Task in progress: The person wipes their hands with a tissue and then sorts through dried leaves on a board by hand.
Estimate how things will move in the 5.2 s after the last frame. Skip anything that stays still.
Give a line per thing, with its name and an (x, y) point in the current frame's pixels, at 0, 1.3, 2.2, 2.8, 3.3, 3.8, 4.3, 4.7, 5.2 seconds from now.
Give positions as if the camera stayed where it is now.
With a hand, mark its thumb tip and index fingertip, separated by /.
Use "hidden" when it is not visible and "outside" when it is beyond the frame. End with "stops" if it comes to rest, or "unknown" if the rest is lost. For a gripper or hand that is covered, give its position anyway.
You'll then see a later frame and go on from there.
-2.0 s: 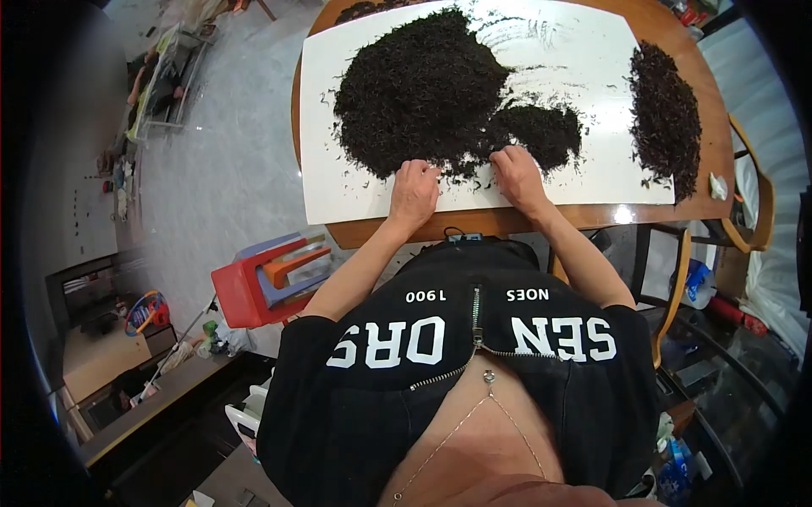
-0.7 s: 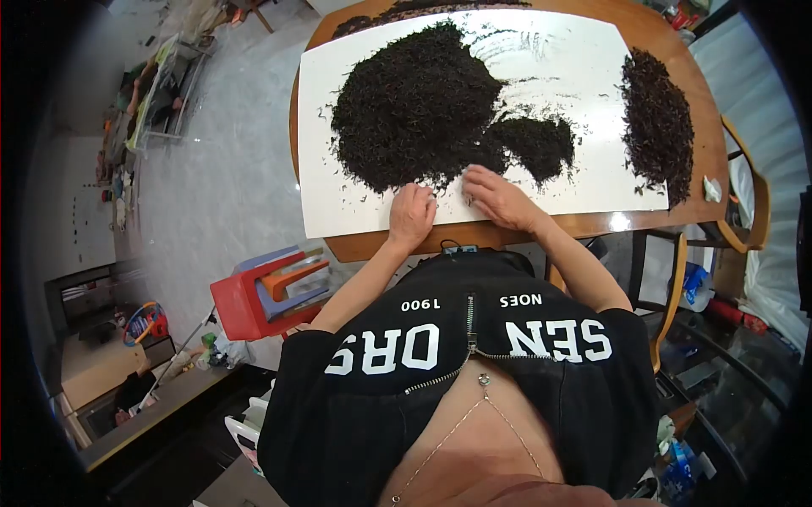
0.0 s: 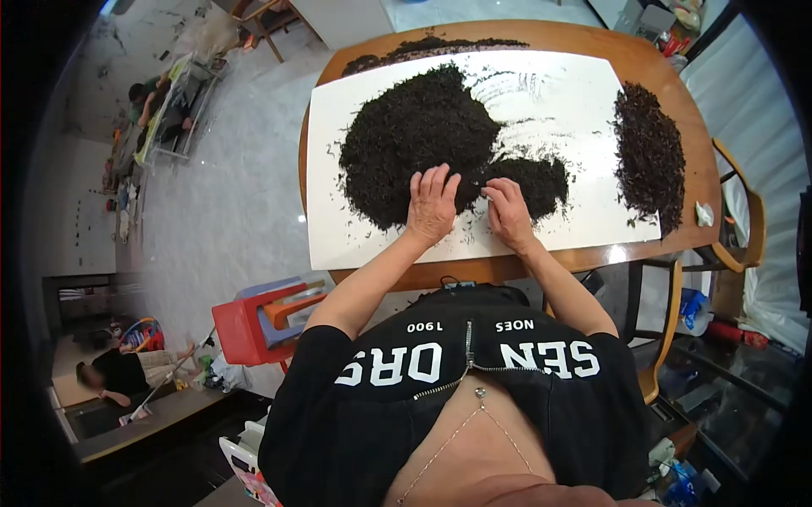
left hand: (455, 202)/(455, 176) (425, 184)/(402, 148) (443, 230)/(443, 204) (446, 237)/(452, 215) (441, 215)/(427, 195) (446, 189)/(445, 176) (444, 202)/(450, 190) (456, 212)/(462, 199) (446, 214)/(454, 197)
right hand: (491, 200)/(484, 183) (443, 153)/(455, 139) (485, 181)/(491, 166) (529, 177)/(527, 165) (484, 163)/(481, 148) (462, 174)/(458, 167) (494, 179)/(487, 167) (484, 193)/(476, 181) (503, 185)/(499, 179)

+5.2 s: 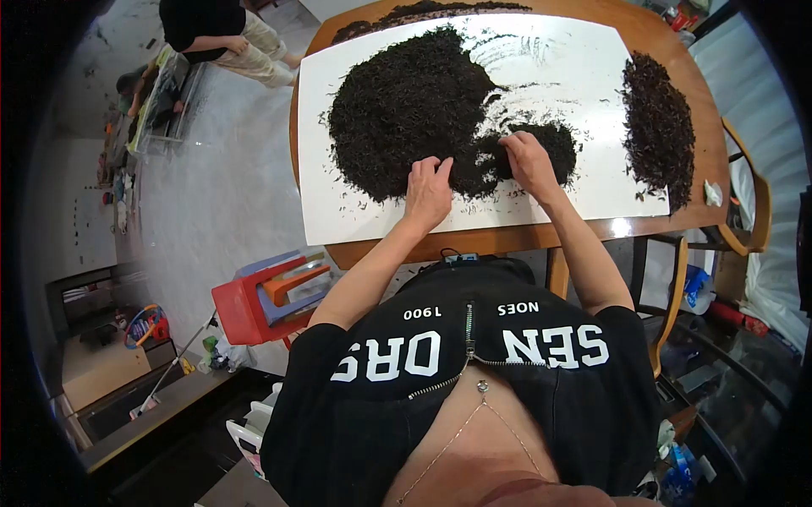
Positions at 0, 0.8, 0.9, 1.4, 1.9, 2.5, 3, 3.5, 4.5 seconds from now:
left hand: (446, 183)/(454, 164) (439, 206)/(451, 190) (437, 206)/(449, 189) (431, 205)/(437, 185) (442, 198)/(445, 175) (444, 209)/(452, 186) (429, 208)/(435, 186) (439, 202)/(447, 180) (446, 191)/(449, 172)
right hand: (506, 152)/(501, 146) (490, 173)/(489, 159) (492, 170)/(491, 157) (477, 180)/(469, 170) (475, 165)/(469, 153) (478, 205)/(473, 196) (458, 231)/(444, 220) (480, 191)/(469, 169) (483, 165)/(479, 146)

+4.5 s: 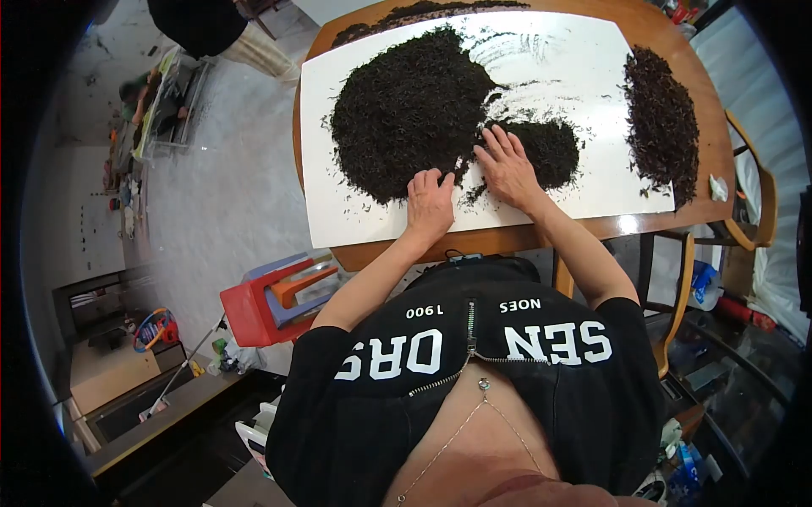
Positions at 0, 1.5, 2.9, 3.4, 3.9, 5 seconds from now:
left hand: (448, 192)/(451, 173) (404, 202)/(413, 200) (413, 192)/(399, 177) (435, 181)/(423, 163) (441, 171)/(429, 151) (448, 175)/(455, 167)
right hand: (485, 165)/(481, 146) (443, 224)/(427, 208) (459, 115)/(462, 100) (458, 134)/(457, 121) (456, 145)/(450, 135) (464, 143)/(449, 141)

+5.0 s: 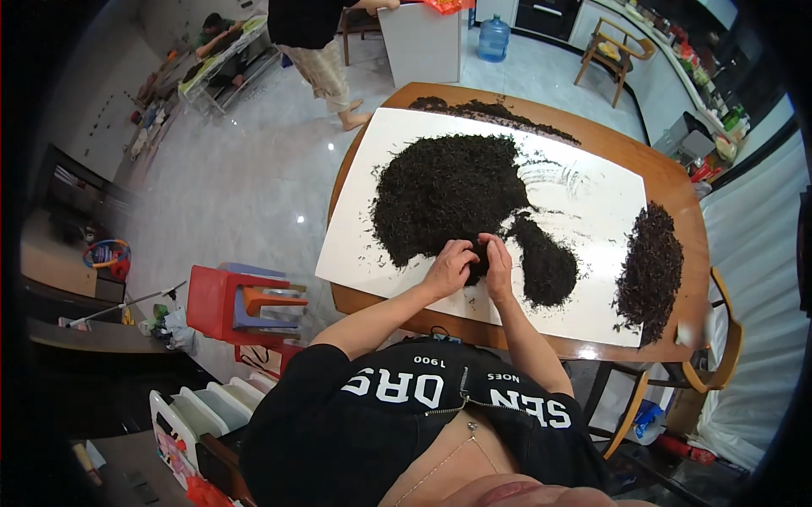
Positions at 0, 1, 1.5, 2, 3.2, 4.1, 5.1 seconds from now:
left hand: (466, 265)/(474, 260) (448, 276)/(451, 256) (463, 277)/(464, 250) (457, 277)/(457, 251) (454, 274)/(457, 253) (444, 276)/(445, 257) (460, 284)/(474, 268)
right hand: (491, 244)/(479, 238) (506, 261)/(502, 251) (489, 270)/(487, 262) (480, 269)/(481, 263) (483, 269)/(485, 262) (495, 264)/(492, 265) (517, 275)/(511, 270)

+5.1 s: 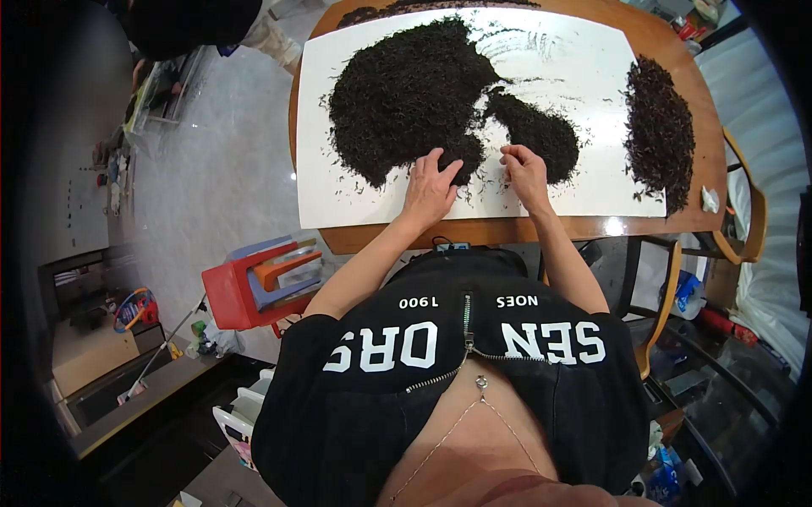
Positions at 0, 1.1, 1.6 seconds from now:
left hand: (448, 184)/(456, 162) (418, 189)/(419, 170) (416, 190)/(413, 170)
right hand: (508, 157)/(500, 154) (487, 167)/(490, 167) (481, 168)/(486, 166)

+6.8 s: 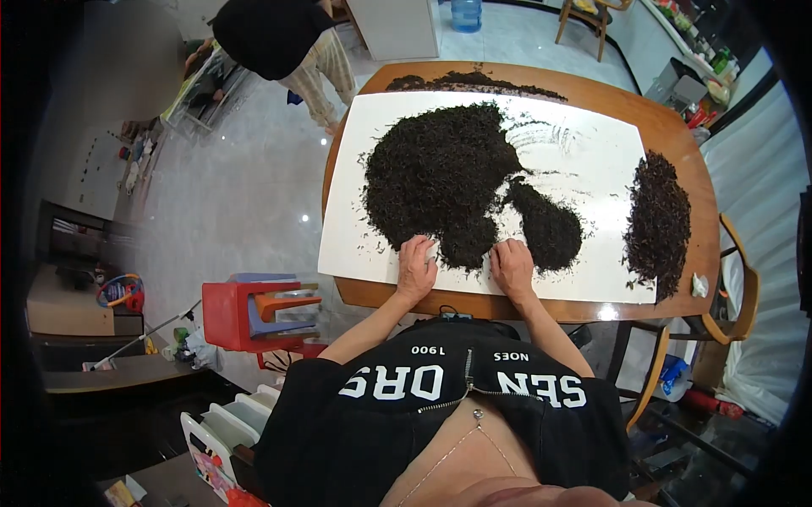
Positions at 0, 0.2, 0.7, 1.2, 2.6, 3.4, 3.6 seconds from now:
left hand: (429, 260)/(432, 242) (429, 259)/(432, 240) (438, 269)/(443, 248) (454, 255)/(453, 230) (443, 240)/(453, 224) (450, 256)/(457, 241) (442, 258)/(440, 239)

